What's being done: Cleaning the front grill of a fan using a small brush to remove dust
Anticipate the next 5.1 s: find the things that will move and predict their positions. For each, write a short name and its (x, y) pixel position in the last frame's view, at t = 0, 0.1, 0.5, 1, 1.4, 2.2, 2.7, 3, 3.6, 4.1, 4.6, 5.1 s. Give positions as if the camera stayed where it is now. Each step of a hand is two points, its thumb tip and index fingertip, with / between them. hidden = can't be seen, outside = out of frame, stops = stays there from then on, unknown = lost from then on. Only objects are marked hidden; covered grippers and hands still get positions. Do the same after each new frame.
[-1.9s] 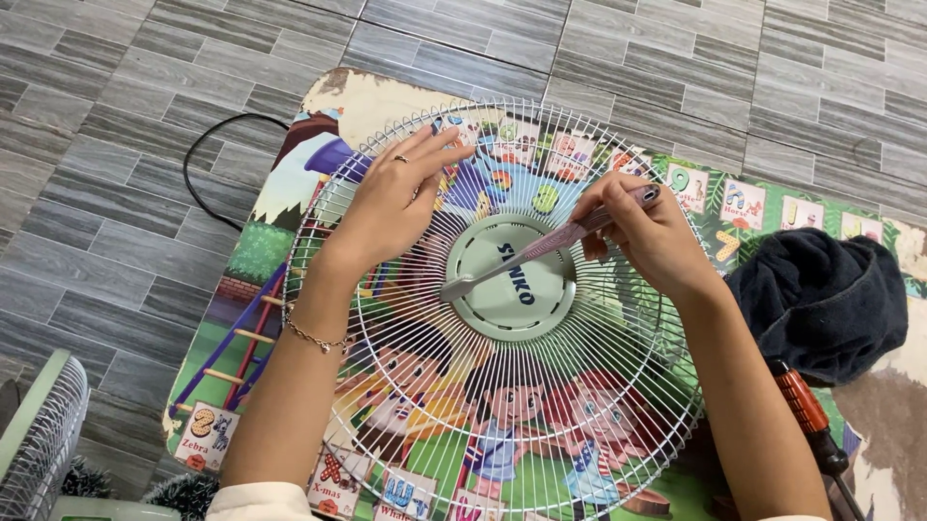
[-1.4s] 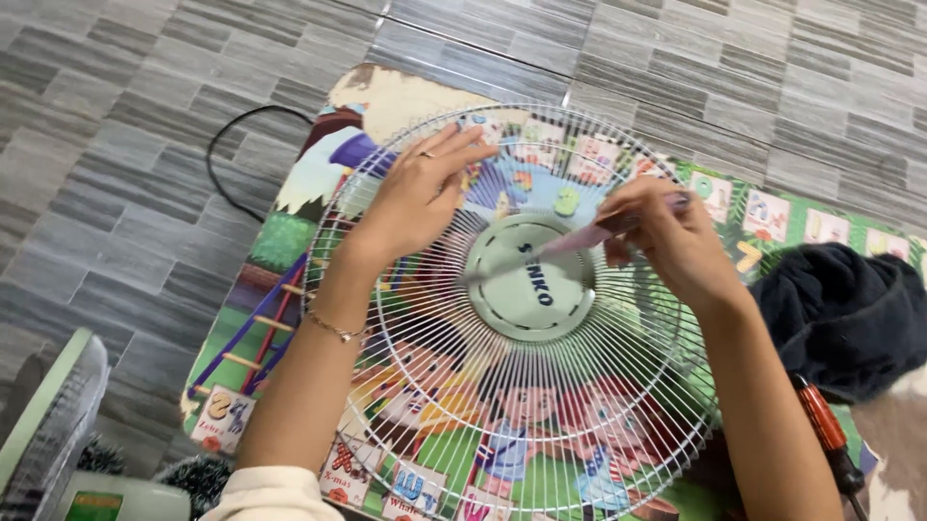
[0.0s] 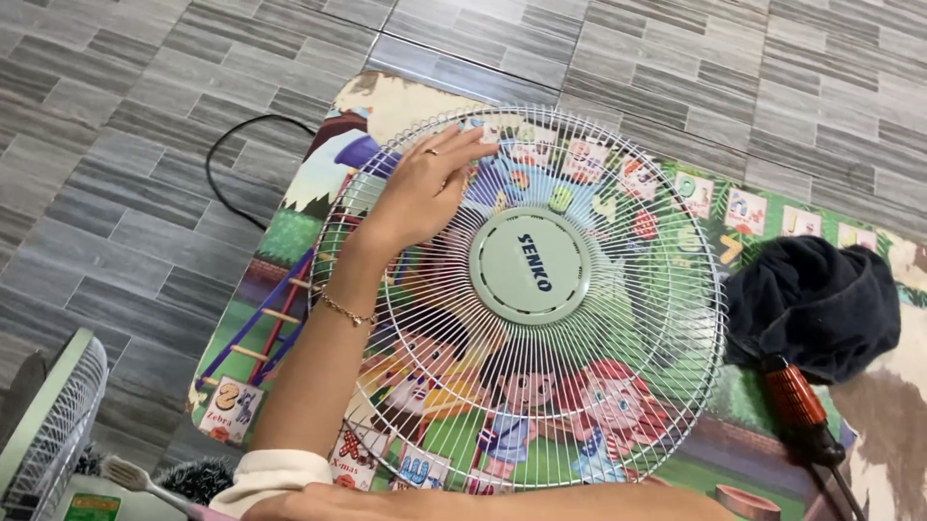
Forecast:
pink and grey toothbrush: hidden hidden (528, 219) (574, 219) (580, 216) (595, 195) (588, 207) (577, 227) (547, 249) (560, 267) (589, 177) (580, 185)

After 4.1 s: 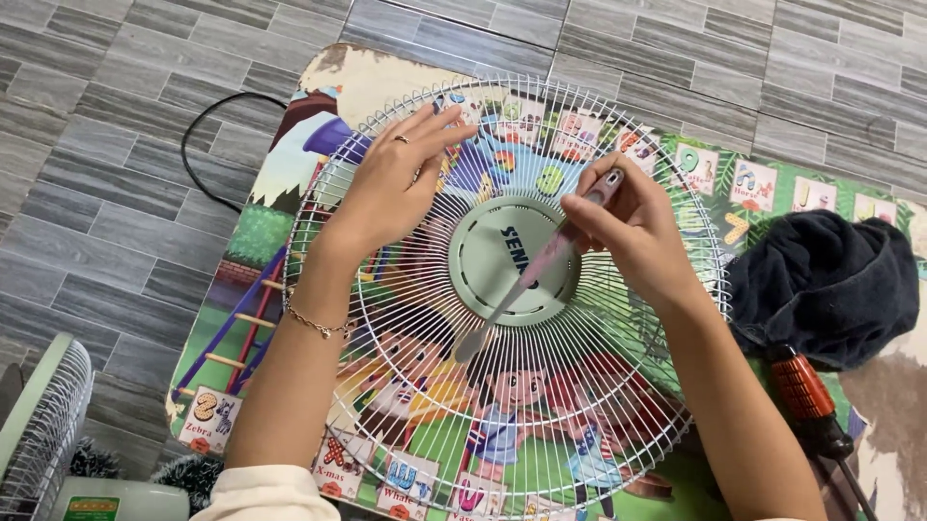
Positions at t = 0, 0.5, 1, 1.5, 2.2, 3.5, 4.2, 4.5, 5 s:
pink and grey toothbrush: (540, 263) (571, 161) (561, 172) (563, 286) (568, 196) (706, 206) (568, 230) (701, 207) (562, 191)
left hand: (434, 159)/(475, 131) (434, 157)/(476, 130) (412, 154)/(469, 125) (411, 152)/(467, 122) (415, 150)/(470, 121) (423, 156)/(464, 124) (420, 156)/(469, 124) (425, 156)/(467, 125) (426, 163)/(466, 125)
right hand: (557, 197)/(573, 189) (624, 142)/(631, 149) (613, 150)/(598, 160) (590, 192)/(593, 235) (645, 140)/(617, 175) (791, 113)/(781, 156) (626, 164)/(605, 205) (800, 105)/(763, 170) (624, 168)/(614, 178)

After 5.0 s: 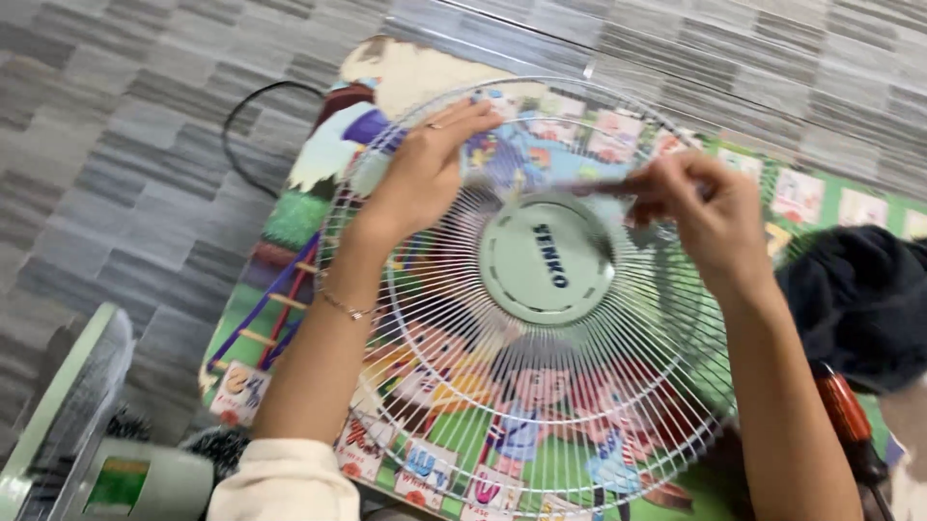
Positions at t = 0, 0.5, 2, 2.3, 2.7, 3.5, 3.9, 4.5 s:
pink and grey toothbrush: (594, 190) (750, 258) (597, 185) (605, 173) (595, 188) (596, 198) (593, 229) (588, 235)
left hand: (457, 156)/(500, 118) (452, 157)/(499, 122) (432, 150)/(484, 117) (431, 153)/(482, 117) (432, 151)/(482, 119) stops
right hand: (660, 169)/(648, 179) (820, 180)/(811, 214) (671, 160)/(623, 188) (683, 149)/(633, 171) (672, 157)/(626, 178) (672, 157)/(630, 185) (669, 163)/(631, 204) (675, 160)/(625, 207)

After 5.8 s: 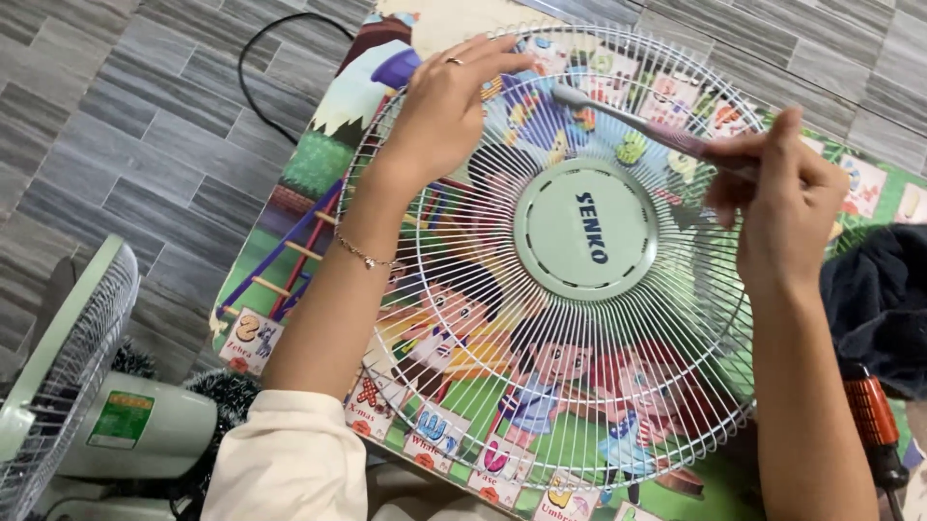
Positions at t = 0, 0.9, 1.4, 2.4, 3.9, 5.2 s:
pink and grey toothbrush: (674, 137) (671, 131) (684, 156) (661, 146) (644, 113) (637, 123)
right hand: (791, 119)/(724, 160) (785, 116)/(707, 154) (757, 121)/(696, 172) (726, 147)/(706, 182) (705, 59)/(664, 110) (713, 65)/(652, 119)

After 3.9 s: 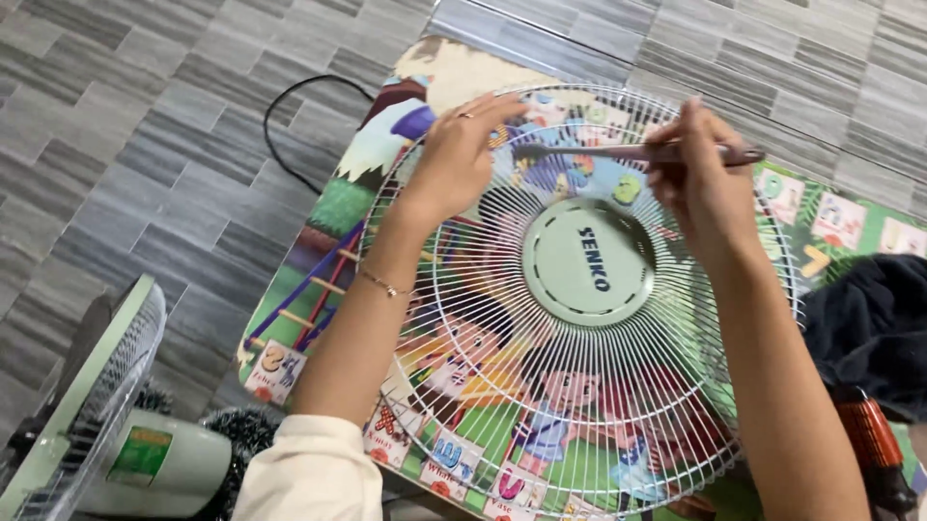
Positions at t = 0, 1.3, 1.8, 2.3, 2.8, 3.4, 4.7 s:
pink and grey toothbrush: (637, 153) (631, 162) (639, 136) (733, 107) (716, 112) (709, 112) (719, 157)
left hand: (476, 150)/(523, 110) (471, 152)/(522, 110) (477, 141)/(521, 111) (481, 138)/(523, 111) (481, 138)/(523, 110) (580, 230)/(645, 200) (563, 152)/(584, 120)
right hand: (687, 108)/(655, 150) (694, 113)/(645, 158) (678, 127)/(675, 143) (697, 195)/(692, 140) (768, 172)/(699, 76) (566, 209)/(672, 75) (738, 148)/(671, 149)

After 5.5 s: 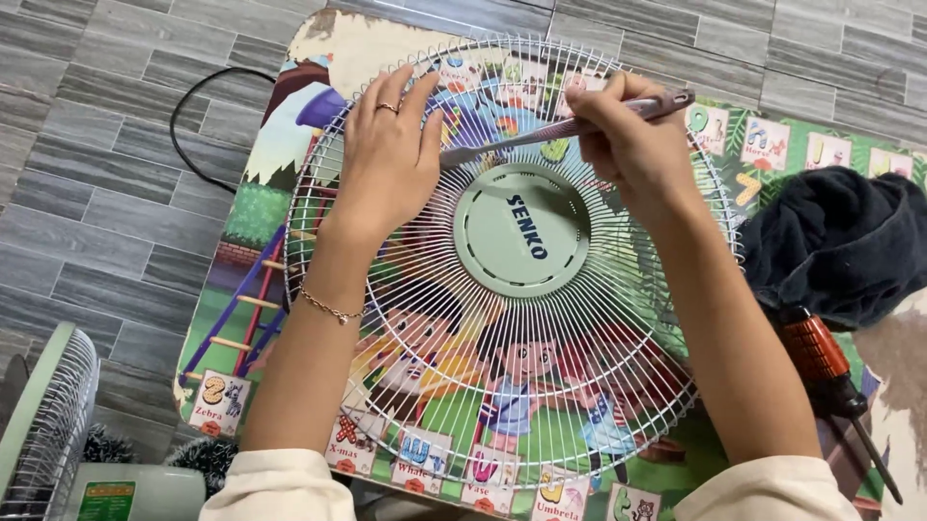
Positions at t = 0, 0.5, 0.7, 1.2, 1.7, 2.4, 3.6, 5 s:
pink and grey toothbrush: (569, 129) (578, 133) (654, 92) (641, 106) (625, 142) (628, 149) (691, 104) (687, 108)
right hand: (584, 89)/(610, 118) (591, 95)/(618, 111) (675, 67)/(697, 86) (658, 81)/(678, 102) (634, 97)/(665, 118) (648, 102)/(669, 123) (699, 79)/(726, 103) (692, 77)/(714, 100)

